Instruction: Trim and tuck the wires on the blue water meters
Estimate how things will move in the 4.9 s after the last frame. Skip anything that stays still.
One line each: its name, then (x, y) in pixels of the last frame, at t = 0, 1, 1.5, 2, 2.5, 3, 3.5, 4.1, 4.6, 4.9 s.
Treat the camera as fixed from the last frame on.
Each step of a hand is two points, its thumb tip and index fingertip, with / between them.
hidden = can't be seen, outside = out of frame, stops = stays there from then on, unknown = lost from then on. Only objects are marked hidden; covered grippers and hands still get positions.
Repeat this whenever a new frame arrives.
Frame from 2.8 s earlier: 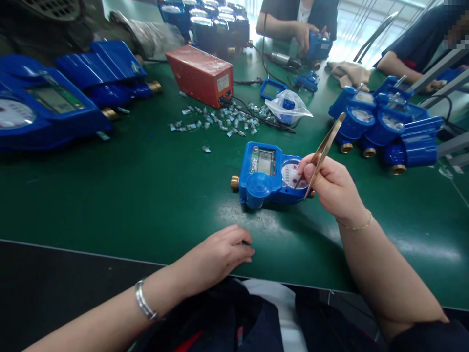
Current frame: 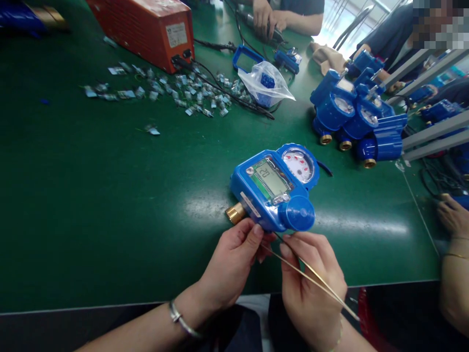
blue water meter: (276, 188) (275, 185) (275, 185) (275, 183) (282, 201) (279, 198) (280, 199) stops
brass tweezers: (314, 277) (304, 232) (311, 255) (344, 231) (348, 164) (349, 302) (329, 303) (347, 274) (326, 258) (369, 292)
left hand: (267, 226)/(270, 235) (264, 223)/(268, 229) (259, 220)/(267, 229) (237, 147)/(237, 182) (285, 251)/(290, 275) (289, 244)/(298, 252) (292, 246)/(294, 258) (292, 250)/(299, 265) (293, 245)/(300, 256) (290, 253)/(294, 263)
right hand: (285, 254)/(282, 241) (290, 233)/(284, 238) (288, 250)/(281, 250) (336, 221)/(321, 216) (339, 155)/(327, 165) (317, 279)/(314, 273) (309, 275)/(305, 262) (314, 261)/(306, 267) (308, 255)/(299, 256) (342, 278)/(334, 270)

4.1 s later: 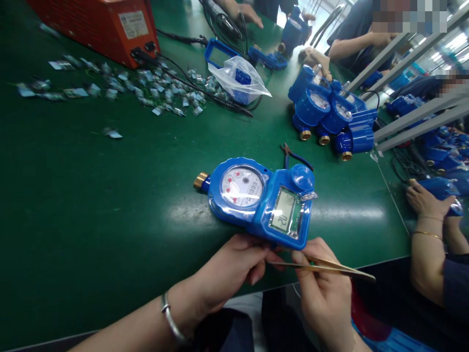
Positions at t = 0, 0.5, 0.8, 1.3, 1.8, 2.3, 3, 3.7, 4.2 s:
brass tweezers: (326, 268) (308, 254) (346, 283) (340, 284) (313, 226) (312, 218) (297, 207) (300, 200) (288, 184)
left hand: (274, 251)/(282, 265) (276, 245)/(284, 255) (273, 254)/(278, 263) (227, 224)/(243, 240) (241, 234)/(256, 251) (239, 233)/(256, 250) (240, 232)/(255, 250) (242, 230)/(257, 247) (244, 234)/(257, 248)
right hand: (296, 259)/(289, 266) (291, 253)/(283, 256) (322, 272)/(314, 266) (301, 260)/(290, 257) (270, 222)/(261, 226) (268, 220)/(259, 230) (265, 217)/(252, 224) (266, 213)/(258, 218) (264, 205)/(255, 213)

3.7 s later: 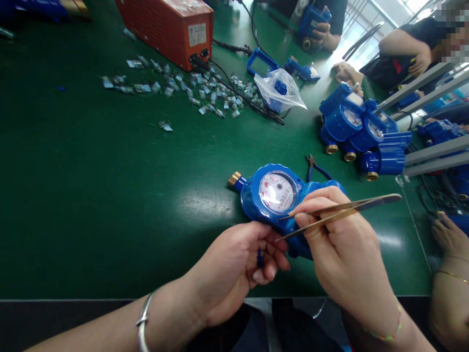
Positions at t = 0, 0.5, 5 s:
brass tweezers: (341, 211) (329, 195) hidden

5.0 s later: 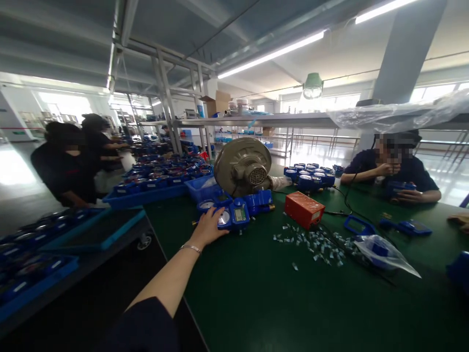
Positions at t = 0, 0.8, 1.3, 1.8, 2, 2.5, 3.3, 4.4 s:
blue water meter: (231, 215) (227, 254) (334, 318) (381, 332) stops
left hand: (230, 227)/(224, 210) (222, 259)/(211, 240) (325, 344)/(313, 286) outside/(348, 289) outside outside outside outside

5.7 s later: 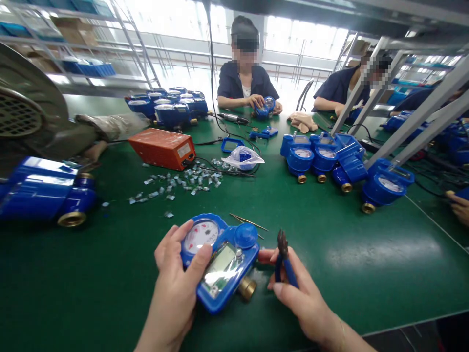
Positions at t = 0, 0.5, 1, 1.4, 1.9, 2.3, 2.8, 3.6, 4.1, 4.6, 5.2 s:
blue water meter: hidden (218, 262) (225, 273) (225, 273) (225, 273) (225, 273) (225, 273) (225, 273) (225, 273) (221, 266) (233, 258)
brass tweezers: (248, 223) (248, 223) (248, 223) (248, 223) (248, 223) (248, 223) (248, 223) (248, 223) (248, 223) (248, 223) (240, 216)
blue-handled wire cutters: (284, 261) (283, 280) (278, 334) outside outside (272, 349) outside (268, 299) (290, 223) (287, 202) (287, 202)
small wire seal tag: hidden (242, 318) (237, 332) (237, 332) (231, 341) (227, 337) (227, 338) outside hidden hidden hidden
right hand: (276, 287)/(269, 261) (276, 311)/(268, 281) outside/(255, 335) outside outside outside outside (241, 331)/(238, 291) (280, 234)/(284, 216) (255, 214)/(248, 212) (248, 216)/(253, 216)

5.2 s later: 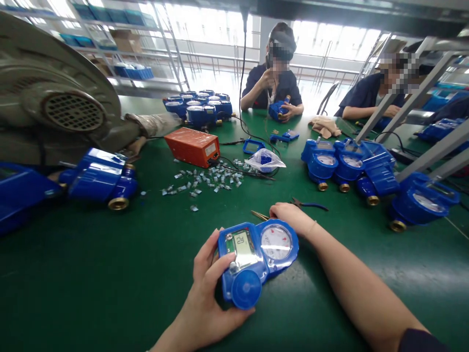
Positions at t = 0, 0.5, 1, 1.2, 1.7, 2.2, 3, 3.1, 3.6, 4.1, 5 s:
blue water meter: (255, 256) (259, 248) (258, 251) (258, 251) (257, 249) (256, 249) (258, 247) (258, 248) (261, 247) (261, 247) (283, 242)
brass tweezers: (262, 216) (323, 250) (302, 256) (298, 253) (293, 258) (280, 241) (284, 232) (285, 232) (301, 234) (313, 280) (346, 313)
left hand: (245, 296)/(235, 257) (245, 284)/(241, 242) (277, 299)/(283, 290) (280, 289)/(288, 285) (283, 295)/(291, 286) (284, 280)/(301, 291) (284, 280)/(296, 285) (284, 284)/(293, 283) (255, 312)/(263, 303) (232, 269)/(246, 277) (286, 286)/(300, 290)
right hand: (267, 216)/(271, 217) (308, 252)/(308, 251) (293, 261)/(287, 265) (292, 260)/(286, 263) (289, 262)/(281, 266) (283, 253)/(276, 259) (282, 244)/(281, 245) (282, 243)/(281, 245) (304, 237)/(302, 236) (317, 277)/(313, 275) (322, 304)/(318, 299)

